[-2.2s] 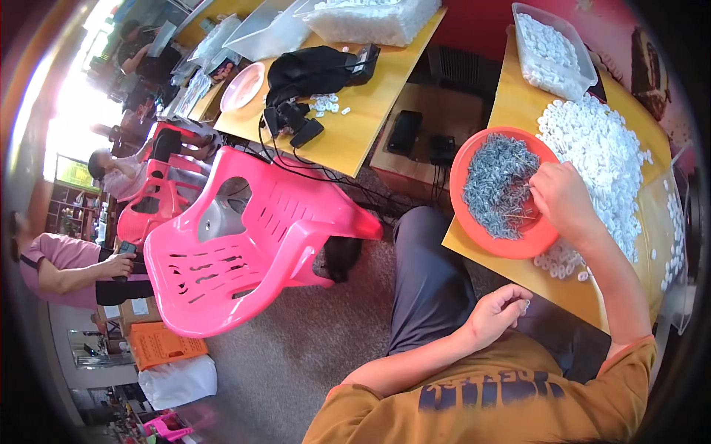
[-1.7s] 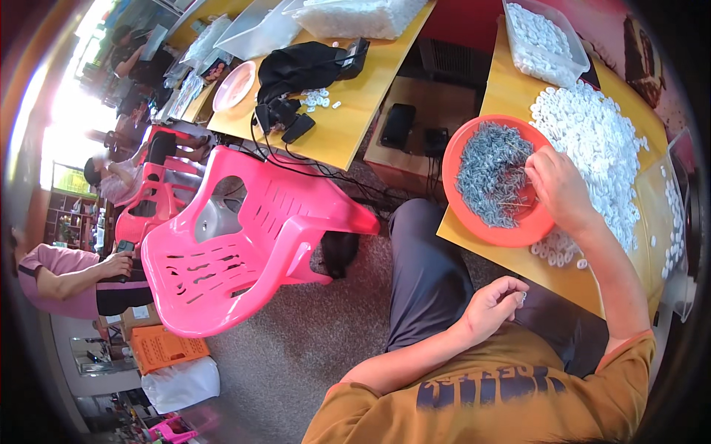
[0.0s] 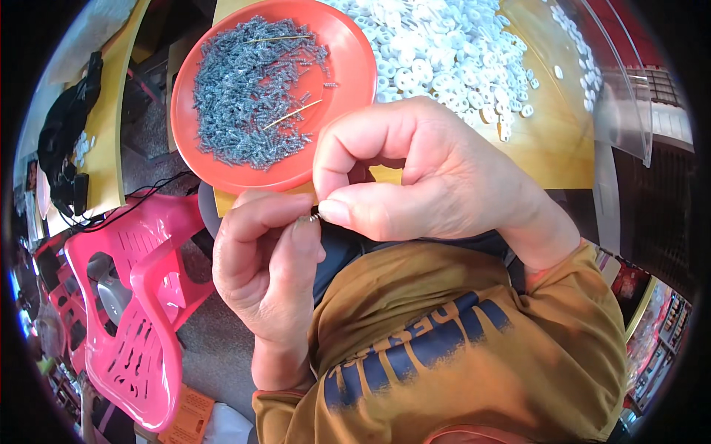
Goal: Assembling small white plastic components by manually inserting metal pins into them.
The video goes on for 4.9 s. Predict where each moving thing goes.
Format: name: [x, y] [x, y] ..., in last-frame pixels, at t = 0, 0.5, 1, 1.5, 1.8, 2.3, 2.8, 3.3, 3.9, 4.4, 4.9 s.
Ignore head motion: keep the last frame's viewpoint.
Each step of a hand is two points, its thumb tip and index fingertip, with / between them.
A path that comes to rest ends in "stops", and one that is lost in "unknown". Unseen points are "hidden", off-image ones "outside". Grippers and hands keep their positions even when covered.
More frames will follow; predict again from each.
small white plastic cord-lock insert: hidden hidden [332, 228] [324, 229] [319, 232] [320, 227] [319, 229] [322, 231] [328, 241] [335, 229] [358, 224]
small metal spring: [314, 214] [322, 219] [333, 215] [338, 224] [333, 226] [332, 223] [333, 227] [335, 232] [340, 227] [344, 224] [367, 222]
left hand: [309, 219]/[296, 201] [316, 229]/[298, 219] [315, 232]/[310, 207] [318, 243]/[296, 206] [315, 246]/[291, 218] [319, 239]/[293, 216] [323, 238]/[299, 221] [318, 239]/[298, 220] [332, 248]/[315, 236] [331, 240]/[315, 223] [355, 230]/[342, 215]
right hand: [344, 215]/[348, 215] [350, 227]/[340, 216] [355, 216]/[346, 204] [361, 224]/[347, 220] [355, 219]/[349, 220] [352, 223]/[349, 212] [346, 228]/[347, 221] [359, 236]/[351, 229] [359, 236]/[355, 233] [400, 216]/[405, 195] [468, 156]/[466, 143]

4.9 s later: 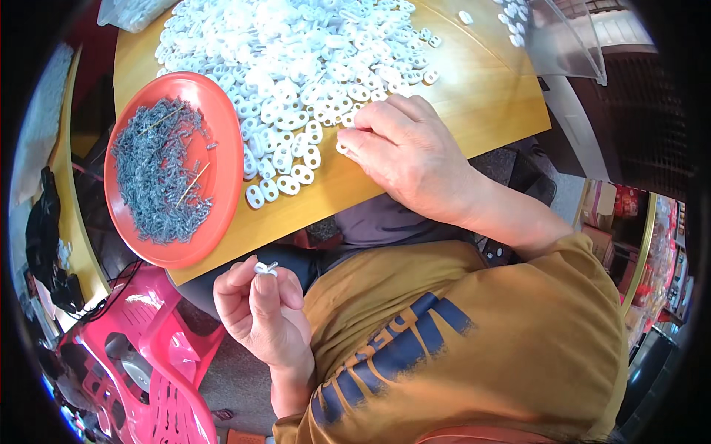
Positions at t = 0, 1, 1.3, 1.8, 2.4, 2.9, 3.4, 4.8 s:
small white plastic cord-lock insert: [264, 270] [271, 265] [269, 266] [271, 265] [278, 262] [279, 263] [284, 268] [291, 274]
white oval two-hole shell: [344, 147] [290, 240] [283, 245] [285, 248] [280, 259] [286, 253] [286, 259] [288, 266]
left hand: [261, 277]/[250, 265] [267, 277]/[248, 261] [263, 276]/[244, 262] [265, 275]/[245, 263] [272, 274]/[254, 259] [277, 283]/[260, 255] [279, 284]/[256, 252] [292, 287]/[267, 245]
right hand: [369, 155]/[362, 142] [310, 222]/[270, 225] [311, 232]/[272, 226] [310, 240]/[279, 230] [300, 261]/[276, 249] [310, 257]/[268, 244] [309, 275]/[270, 252] [314, 273]/[266, 255]

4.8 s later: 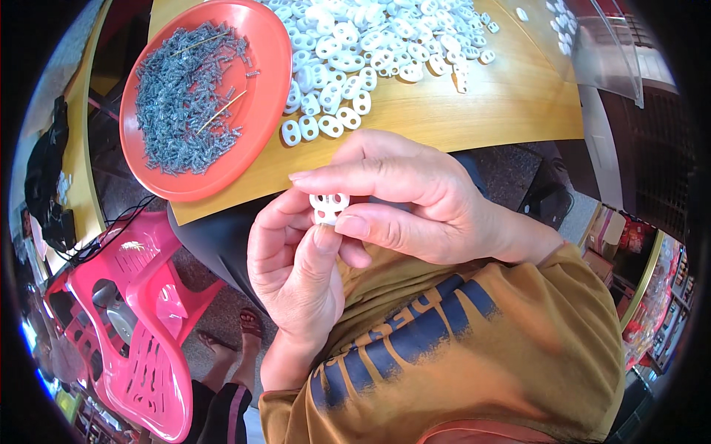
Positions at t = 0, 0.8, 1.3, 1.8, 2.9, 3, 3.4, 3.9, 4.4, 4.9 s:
small white plastic cord-lock insert: [325, 216] [336, 233] [341, 233] [341, 228] [376, 189] [381, 184] hidden hidden hidden hidden
white oval two-hole shell: [329, 202] [336, 219] [342, 222] [342, 220] [376, 186] [380, 180] hidden hidden hidden hidden
small white plastic cord-lock insert: [492, 27] [492, 27] [492, 27] [492, 27] [492, 27] [492, 27] [492, 27] [492, 27] [492, 27] [536, 25]
left hand: [325, 231]/[302, 181] [342, 252]/[312, 212] [345, 252]/[315, 219] [349, 250]/[314, 222] [381, 222]/[355, 192] [383, 217]/[361, 187] [367, 148]/[353, 132] unknown
right hand: [357, 216]/[305, 184] [361, 230]/[301, 200] [365, 233]/[313, 210] [363, 230]/[319, 210] [395, 189]/[357, 167] [400, 181]/[364, 162] [416, 163]/[401, 92] [491, 116]/[492, 98] [508, 75]/[510, 66] [494, 47]/[499, 41]

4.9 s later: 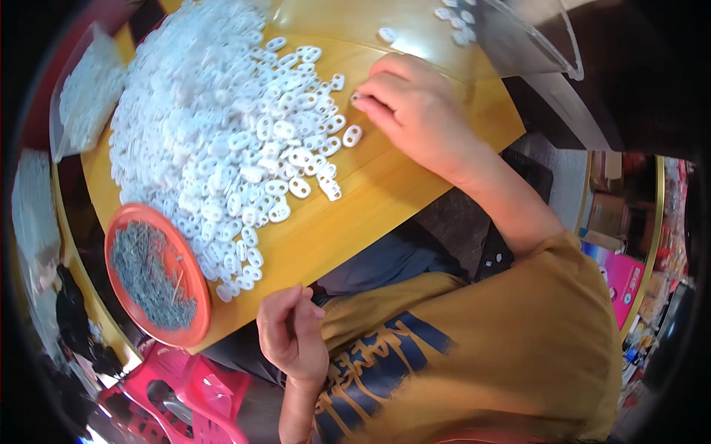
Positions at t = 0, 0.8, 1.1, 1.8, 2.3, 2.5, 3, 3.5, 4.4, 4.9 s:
small white plastic cord-lock insert: [357, 98] [291, 304] [272, 323] [263, 324] [269, 327] [262, 329] [259, 328] [260, 327] [259, 326] [236, 350]
white oval two-hole shell: [253, 256] [253, 256] [253, 256] [268, 240] hidden hidden hidden hidden [270, 239] [270, 239]
white oval two-hole shell: [252, 272] [252, 272] [252, 272] [266, 254] [265, 257] stops
left hand: [301, 301]/[296, 289] [312, 319]/[302, 298] [284, 328]/[277, 317] [261, 332]/[260, 322] [267, 332]/[263, 317] [262, 332]/[257, 318] [261, 332]/[257, 316] [263, 332]/[260, 316] [264, 330]/[258, 315] [240, 355]/[227, 337]
right hand: [370, 102]/[372, 91] [306, 294]/[307, 282] [285, 322]/[275, 315] [292, 264]/[275, 261] [200, 272]/[191, 270] [179, 257]/[181, 253] [172, 253]/[174, 247] [175, 253]/[176, 249] [174, 256]/[176, 248] [190, 324]/[174, 318]

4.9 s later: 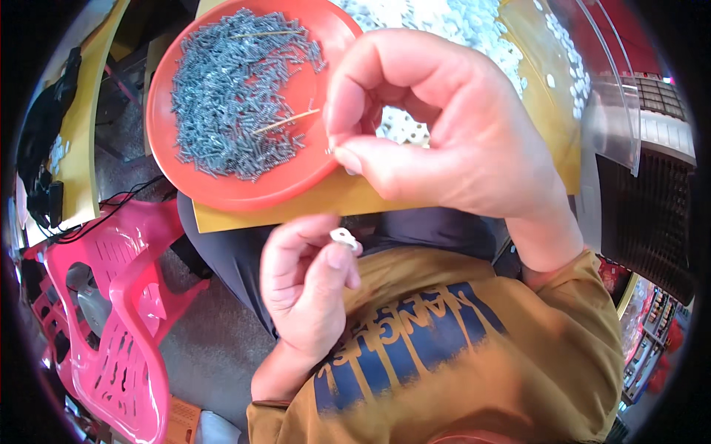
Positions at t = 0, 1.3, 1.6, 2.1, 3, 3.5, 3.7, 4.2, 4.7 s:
small white plastic cord-lock insert: [344, 238] [387, 233] [383, 235] [382, 235] [380, 239] [381, 236] [375, 238] [380, 245] [369, 238]
small metal spring: [330, 150] hidden [401, 228] [396, 233] hidden hidden hidden [392, 247] [385, 238]
left hand: [336, 250]/[329, 216] [383, 237]/[370, 220] [376, 244]/[352, 205] [374, 245]/[363, 218] [374, 248]/[370, 230] [378, 246]/[377, 230] [370, 246]/[367, 226] [376, 254]/[357, 234] [365, 244]/[355, 233]
right hand: [356, 151]/[349, 124] [427, 221]/[413, 229] [419, 221]/[410, 223] [415, 222]/[407, 228] [410, 239]/[407, 236] [408, 235]/[410, 233] [409, 238]/[403, 238] [417, 246]/[407, 244] [395, 249]/[401, 241]

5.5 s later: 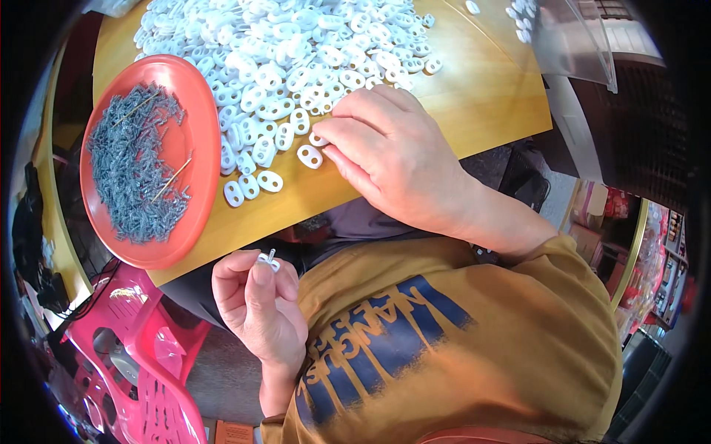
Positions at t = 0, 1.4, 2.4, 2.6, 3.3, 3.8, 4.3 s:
small white plastic cord-lock insert: [268, 262] [285, 264] [286, 263] [287, 263] [291, 276] [303, 284] [311, 287]
small metal spring: [272, 253] [289, 252] hidden hidden hidden hidden hidden
white oval two-hole shell: [319, 138] [294, 238] [294, 250] [294, 252] [301, 258] [309, 268] [307, 274]
left hand: [256, 264]/[251, 259] [272, 269]/[260, 251] [275, 272]/[261, 250] [276, 272]/[259, 251] [282, 294]/[269, 275] [298, 302]/[271, 271] [307, 311]/[276, 265]
right hand: [342, 150]/[343, 144] [316, 238]/[284, 233] [314, 254]/[287, 251] [312, 258]/[285, 255] [319, 291]/[276, 259] [325, 306]/[284, 268] [326, 298]/[277, 267]

